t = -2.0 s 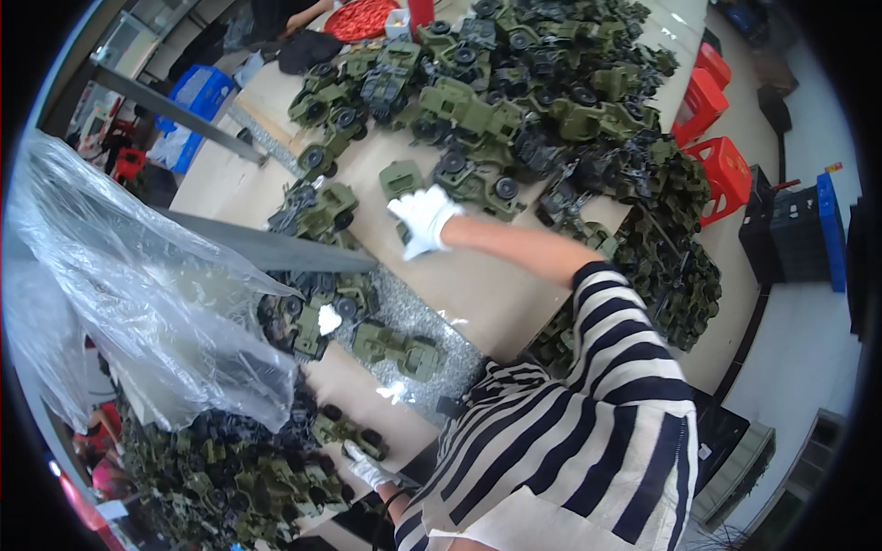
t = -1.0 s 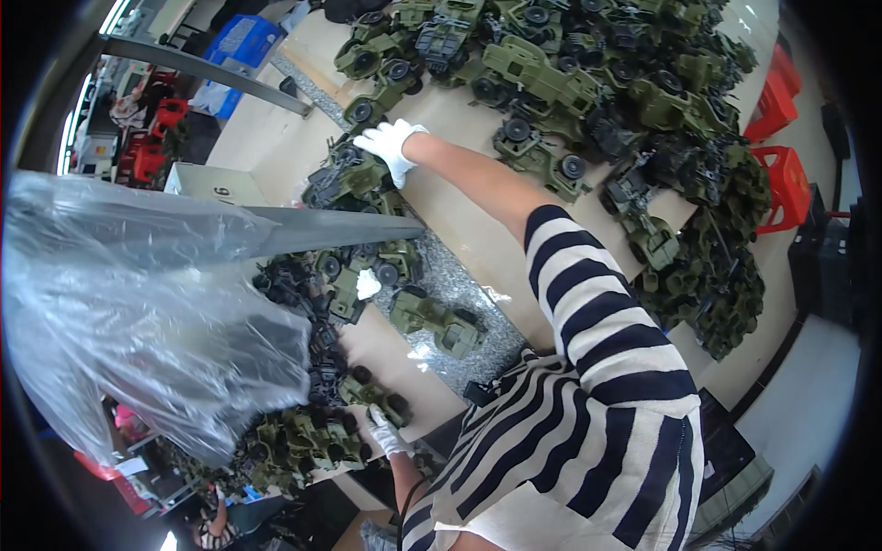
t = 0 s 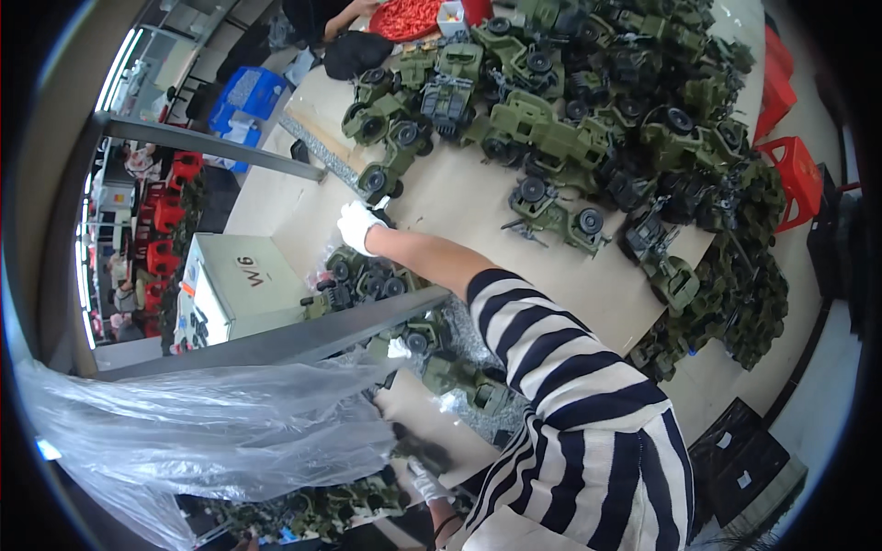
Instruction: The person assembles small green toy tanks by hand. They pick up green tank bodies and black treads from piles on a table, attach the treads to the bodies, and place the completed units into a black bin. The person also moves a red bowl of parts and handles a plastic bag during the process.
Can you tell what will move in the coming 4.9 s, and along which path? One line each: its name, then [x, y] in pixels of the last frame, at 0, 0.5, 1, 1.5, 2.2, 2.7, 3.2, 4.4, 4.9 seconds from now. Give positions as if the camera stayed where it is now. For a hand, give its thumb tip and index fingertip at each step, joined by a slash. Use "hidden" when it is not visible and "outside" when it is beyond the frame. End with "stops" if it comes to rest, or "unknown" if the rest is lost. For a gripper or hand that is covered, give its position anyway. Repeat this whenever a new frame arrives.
green toy jeep with black fittings: [365, 227] [538, 82] hidden hidden hidden hidden hidden hidden hidden
green toy jeep with black fittings: [379, 343] [379, 343] [379, 343] [381, 345] [361, 386] [398, 425] [402, 435] [446, 396] outside
green toy jeep with black fittings: [420, 331] [420, 331] [420, 331] [420, 331] [420, 331] [409, 315] [393, 335] hidden hidden
left hand: [409, 457]/[410, 455] [416, 448]/[419, 446] [419, 448]/[420, 448] [394, 359]/[355, 334] [374, 402]/[366, 377] [411, 437]/[403, 423] [413, 452]/[410, 436] [443, 413]/[462, 394] [488, 398]/[501, 378]
right hand: [356, 239]/[353, 231] [524, 40]/outside [417, 267]/[399, 252] [416, 234]/[417, 219] [410, 203]/[418, 196] [416, 331]/[455, 274] [420, 307]/[417, 300] [513, 395]/[500, 349] outside/[648, 2]

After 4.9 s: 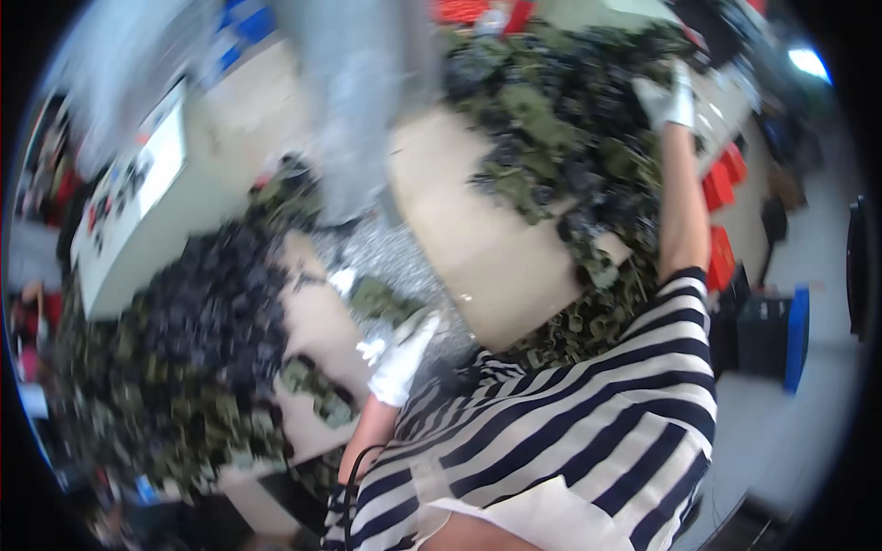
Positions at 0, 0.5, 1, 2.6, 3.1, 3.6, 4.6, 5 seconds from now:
green toy jeep with black fittings: [276, 193] [276, 193] [290, 182] hidden hidden hidden hidden hidden
black plastic grille piece: [341, 227] [341, 227] [341, 227] [341, 227] [345, 220] [296, 193] [161, 169] [161, 169]
clear bag of red parts: hidden [267, 180] [267, 180] [267, 180] [267, 180] [267, 180] [285, 180] [266, 182]
left hand: [428, 318]/[437, 308] [317, 280]/[310, 270] [283, 199]/[280, 182] [385, 316]/[384, 304] [339, 327]/[336, 318] [321, 313]/[322, 306] [293, 185]/[275, 179] [250, 196]/[254, 195]
right hand: [660, 69]/[643, 74] [351, 200]/[339, 176] [340, 205]/[330, 177] [509, 207]/[507, 201] [338, 236]/[338, 206] [276, 188]/[278, 193] [305, 157]/[313, 150] [285, 156]/[292, 150]

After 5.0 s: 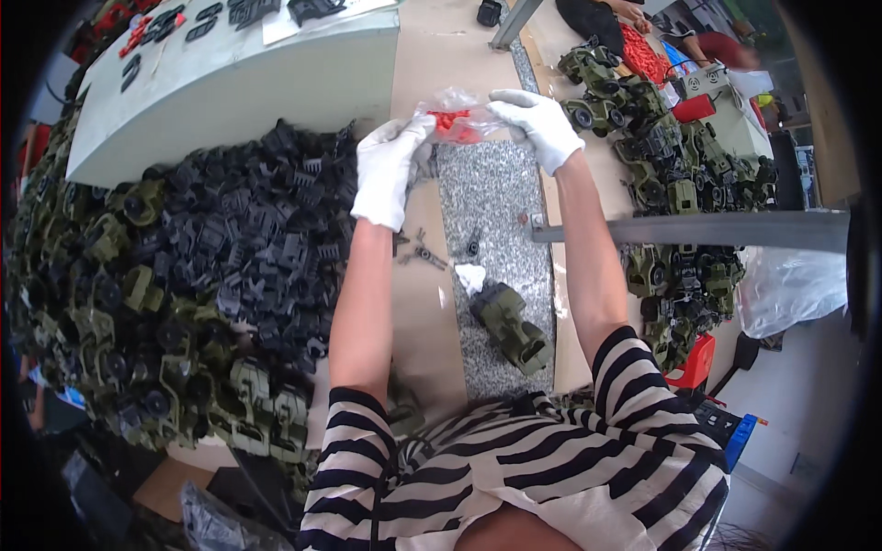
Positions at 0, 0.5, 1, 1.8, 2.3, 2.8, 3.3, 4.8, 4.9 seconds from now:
clear bag of red parts: [453, 120] [435, 334] [443, 336] [438, 325] [442, 318] [441, 324] [437, 317] [442, 281] [439, 290]
left hand: [429, 125]/[429, 125] [414, 317]/[413, 300] [451, 314]/[453, 300] [426, 303]/[417, 293] [416, 304]/[423, 293] [433, 303]/[443, 302] [436, 322]/[436, 312] [451, 301]/[436, 308] [432, 320]/[420, 330]
right hand: [495, 108]/[492, 102] [481, 267]/[469, 231] [439, 323]/[424, 301] [427, 308]/[424, 281] [456, 298]/[452, 288] [435, 296]/[437, 277] [450, 324]/[427, 297] [461, 241]/[466, 240] [482, 223]/[490, 217]

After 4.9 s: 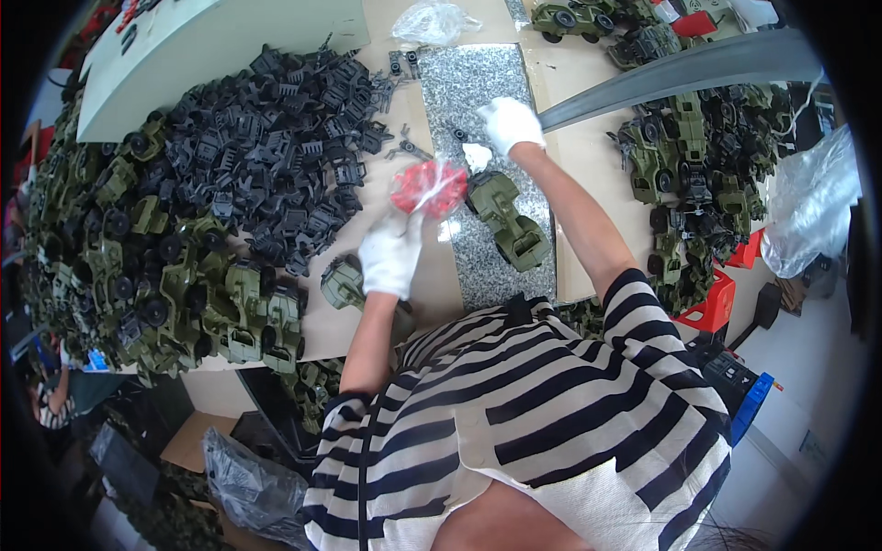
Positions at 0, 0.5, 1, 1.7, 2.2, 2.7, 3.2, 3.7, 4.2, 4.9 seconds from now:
green toy jeep: [364, 295] [364, 295] [364, 295] [362, 295] [371, 288] [383, 288] [382, 289] [400, 281] [454, 262] [529, 200]
green toy jeep: [506, 220] [506, 220] [506, 220] [506, 220] [506, 220] [504, 224] [509, 200] [446, 249] [495, 239] [576, 191]
clear bag of red parts: [429, 187] [435, 176] [422, 8] stops
small black toy gun mount: [408, 146] [408, 146] [408, 146] [408, 146] [393, 150] [408, 117] stops
left hand: [419, 212]/[409, 226] [395, 222]/[379, 211] [375, 245]/[367, 238] [348, 303]/[312, 308] [393, 283]/[334, 276] [394, 276]/[340, 271] [393, 269]/[366, 253] [412, 265]/[377, 248] [476, 259]/[443, 238] [380, 296]/[370, 286]
right hand: [469, 122]/[480, 118] [416, 155]/[429, 148] [466, 158]/[486, 149] [446, 132]/[474, 111] [396, 177]/[392, 157] [495, 240]/[521, 194] [499, 205]/[517, 178] [447, 254]/[467, 219] [497, 261]/[513, 217] [457, 207]/[460, 173]

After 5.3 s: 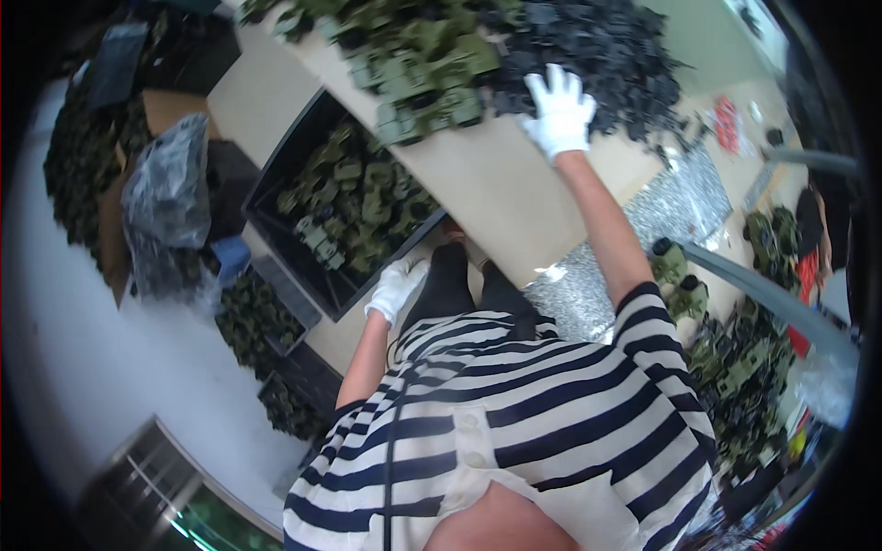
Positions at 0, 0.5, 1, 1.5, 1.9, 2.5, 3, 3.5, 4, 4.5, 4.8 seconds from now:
handful of black plastic parts: [554, 85] [552, 147] [556, 150] [549, 135] stops
green toy jeep: hidden [380, 194] [366, 213] [497, 213] [515, 207] [487, 214] [497, 268] [497, 264] [486, 260] [481, 256] [477, 252]
black plastic grille piece: hidden hidden hidden [539, 159] [547, 160] [577, 209] [556, 213] [555, 206] [544, 201] [539, 193] [533, 192]
left hand: [425, 264]/[421, 259] [397, 207]/[368, 198] [377, 213]/[379, 209] [505, 222]/[514, 238] [513, 233]/[506, 173] [506, 224]/[497, 178] [525, 274]/[533, 236] [526, 266]/[532, 228] [513, 258]/[522, 229] [499, 251]/[511, 225] [500, 250]/[512, 222]
right hand: [523, 118]/[532, 77] [543, 159]/[551, 137] [552, 140]/[567, 128] [519, 239]/[535, 181] [549, 172]/[544, 160] [562, 217]/[581, 196] [570, 231]/[549, 198] [569, 220]/[543, 191] [559, 219]/[537, 182] [556, 210]/[531, 177] [545, 207]/[529, 176]

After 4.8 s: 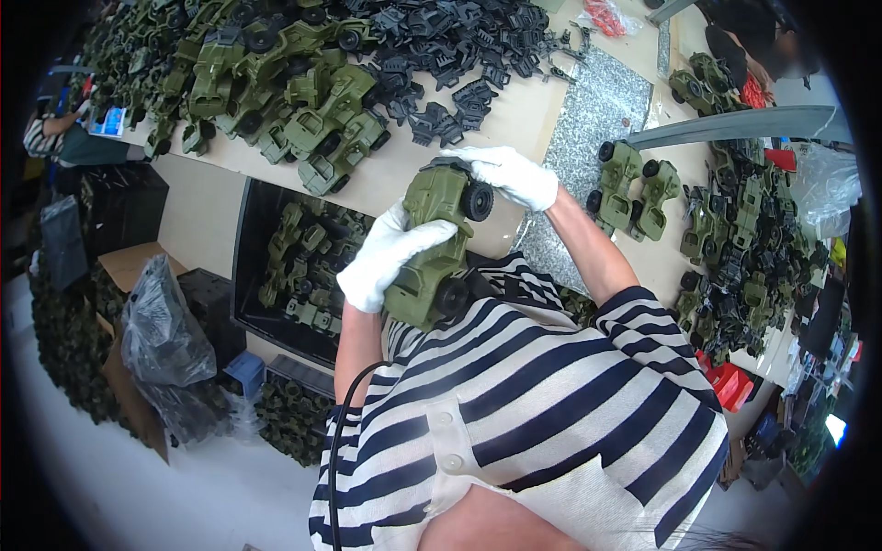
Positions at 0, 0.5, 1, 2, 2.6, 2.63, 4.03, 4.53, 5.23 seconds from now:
green toy jeep: [433, 244] [433, 228] [421, 260] [534, 276] [570, 191] [568, 179] [541, 174] stops
black plastic grille piece: [449, 165] [433, 160] [409, 176] [558, 176] hidden hidden hidden hidden hidden
black crate of toy jeeps: [306, 270] [306, 270] [306, 270] [306, 270] [306, 270] [306, 270] [290, 316] [289, 311] [298, 277]
left hand: [448, 230]/[448, 201] [447, 221]/[424, 181] [391, 198]/[391, 164] [511, 139]/[523, 136] [497, 166]/[483, 152] [489, 171]/[478, 160] outside outside [222, 392]/[229, 389]
right hand: [471, 173]/[446, 157] [451, 215]/[425, 157] [421, 229]/[404, 157] [532, 161]/[535, 148] [555, 155]/[568, 149] [562, 157]/[582, 153] [362, 316]/[358, 304] [324, 346]/[321, 334] [332, 341]/[335, 324]

